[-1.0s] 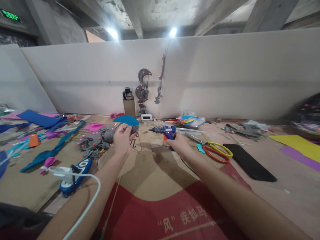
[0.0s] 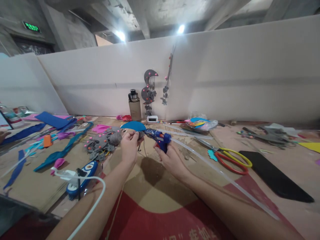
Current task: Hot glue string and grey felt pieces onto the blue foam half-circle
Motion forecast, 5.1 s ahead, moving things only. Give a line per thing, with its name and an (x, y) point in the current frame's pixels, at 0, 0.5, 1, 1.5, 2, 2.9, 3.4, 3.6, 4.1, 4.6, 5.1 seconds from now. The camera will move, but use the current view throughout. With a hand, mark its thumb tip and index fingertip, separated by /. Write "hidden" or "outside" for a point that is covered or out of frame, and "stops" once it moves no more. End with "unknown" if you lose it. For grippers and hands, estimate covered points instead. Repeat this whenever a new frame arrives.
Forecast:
blue foam crescent with grey yarn wrap: (134, 126) (135, 126) (134, 125) (133, 126) (133, 126) (141, 126) (138, 124) (139, 124) (140, 125) stops
blue hot glue gun: (160, 138) (160, 138) (161, 137) (165, 135) (168, 139) (174, 147) stops
left hand: (140, 131)/(137, 135) (139, 132)/(137, 133) (139, 131)/(137, 132) (139, 130)/(134, 132) (139, 130)/(135, 132) (141, 132)/(140, 131) (142, 130)/(140, 131) (144, 131)/(141, 132) (144, 131)/(141, 133) (144, 131)/(144, 131) (144, 130)/(145, 130)

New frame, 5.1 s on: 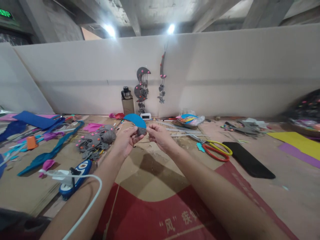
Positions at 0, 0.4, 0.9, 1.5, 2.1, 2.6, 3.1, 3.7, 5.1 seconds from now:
blue foam crescent with grey yarn wrap: (136, 121) (142, 121) (151, 124) (152, 123) (117, 109) (117, 111) (118, 103) (123, 110) (124, 113)
grey yarn ball: (109, 136) (109, 136) (109, 136) (109, 136) (115, 144) (122, 185) (127, 160) (125, 151) (128, 149)
left hand: (138, 127)/(139, 127) (147, 133)/(142, 129) (144, 133)/(144, 133) (144, 129)/(142, 130) (112, 119)/(111, 120) (111, 120)/(110, 121) (113, 114)/(112, 116) (118, 118)/(118, 120) (120, 122)/(119, 123)
right hand: (146, 128)/(148, 131) (152, 128)/(150, 131) (146, 131)/(144, 132) (147, 132)/(147, 132) (141, 151)/(139, 153) (157, 162)/(156, 150) (121, 171)/(125, 152) (123, 151)/(127, 147) (127, 147)/(129, 151)

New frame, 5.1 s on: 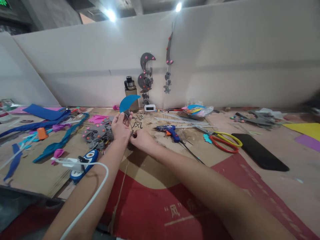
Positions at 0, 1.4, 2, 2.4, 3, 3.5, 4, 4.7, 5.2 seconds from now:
blue foam crescent with grey yarn wrap: (127, 103) (116, 102) (142, 106) (143, 108) (150, 111) (150, 113) (149, 112) (148, 109) (147, 109)
blue hot glue gun: (169, 131) (169, 131) (166, 129) (176, 111) (161, 119) (160, 120) (160, 120) (163, 118) (165, 117)
grey yarn ball: (133, 139) (122, 136) hidden hidden (118, 133) stops
left hand: (124, 113)/(123, 114) (111, 110)/(110, 112) (135, 113)/(134, 114) (138, 115)/(135, 115) (144, 117)/(142, 118) (144, 118)/(143, 119) (143, 118)/(142, 119) (142, 117)/(141, 117) (141, 116)/(139, 116)
right hand: (131, 137)/(133, 141) (124, 143)/(126, 144) (170, 134)/(172, 133) (171, 122)/(172, 116) (161, 128)/(158, 124) (159, 129)/(157, 124) (160, 129)/(158, 123) (161, 129)/(160, 122) (162, 128)/(161, 123)

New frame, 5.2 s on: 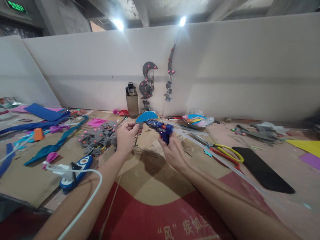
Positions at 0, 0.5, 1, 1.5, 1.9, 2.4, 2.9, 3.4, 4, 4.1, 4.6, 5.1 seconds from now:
blue foam crescent with grey yarn wrap: (146, 117) (145, 114) (151, 117) (150, 115) (153, 117) (153, 117) (153, 118) (154, 119) (155, 119) (155, 119) (157, 118) (154, 120)
blue hot glue gun: (163, 129) (167, 127) (176, 144) stops
left hand: (140, 124)/(138, 123) (139, 122)/(136, 122) (142, 125)/(141, 122) (141, 123)/(140, 121) (144, 124)/(142, 123) (143, 123)/(142, 124) (142, 123)/(141, 124) (144, 123)/(143, 123) (144, 124)/(142, 125) (144, 124)/(142, 125) (146, 124)/(146, 124) (144, 123)/(142, 125)
right hand: (160, 137)/(160, 132) (163, 135)/(164, 133) (160, 136)/(162, 135) (143, 128)/(146, 125) (150, 126)/(149, 126) (150, 126)/(150, 127) (149, 127)/(148, 129) (156, 124)/(154, 126) (154, 124)/(153, 126) (154, 124)/(153, 126) (155, 123)/(155, 126) (150, 126)/(150, 128)

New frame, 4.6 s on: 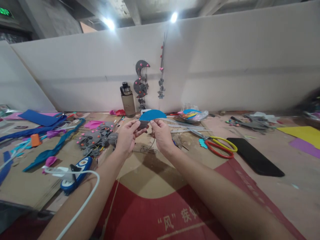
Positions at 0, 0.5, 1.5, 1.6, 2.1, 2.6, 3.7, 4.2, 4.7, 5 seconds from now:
blue foam crescent with grey yarn wrap: (151, 116) (149, 117) (135, 118) (136, 118) (134, 116) (115, 114) (120, 115) (120, 114) (125, 113) (126, 115)
blue hot glue gun: (170, 139) (170, 139) (170, 139) (170, 139) (170, 139) (170, 139) (170, 139) (170, 139) (164, 132) (166, 118)
left hand: (142, 122)/(141, 122) (140, 122)/(138, 124) (143, 124)/(139, 125) (144, 125)/(139, 125) (141, 122)/(137, 124) (123, 118)/(119, 120) (127, 119)/(125, 120) (128, 118)/(126, 120) (134, 119)/(130, 120) (135, 121)/(131, 123)
right hand: (150, 120)/(151, 123) (146, 123)/(146, 125) (149, 125)/(149, 126) (150, 124)/(150, 125) (150, 123)/(150, 125) (137, 142)/(140, 147) (144, 150)/(144, 155) (158, 146)/(161, 152) (166, 138)/(169, 138) (162, 132)/(163, 124)

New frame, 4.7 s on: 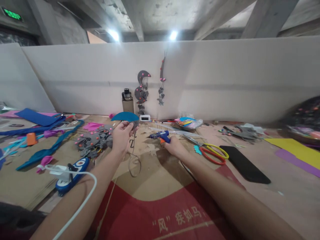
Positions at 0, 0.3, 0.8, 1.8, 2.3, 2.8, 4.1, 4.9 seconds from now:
blue foam crescent with grey yarn wrap: (126, 117) (127, 118) (129, 120) (130, 120) (129, 120) (133, 121) (138, 121) (139, 122)
blue hot glue gun: (162, 136) (164, 123) (158, 129) (158, 129) (163, 128) (158, 138) hidden hidden
left hand: (134, 123)/(130, 123) (135, 124)/(131, 126) (137, 125)/(134, 127) (138, 126)/(134, 127) (137, 125)/(133, 127) (138, 127)/(136, 127) (144, 128)/(139, 130) (144, 128)/(140, 129)
right hand: (164, 143)/(166, 142) (160, 136)/(161, 129) (154, 137)/(155, 135) (155, 138)/(155, 138) (158, 136)/(160, 134) (157, 135)/(161, 135) (151, 126)/(149, 128) (151, 126)/(150, 129)

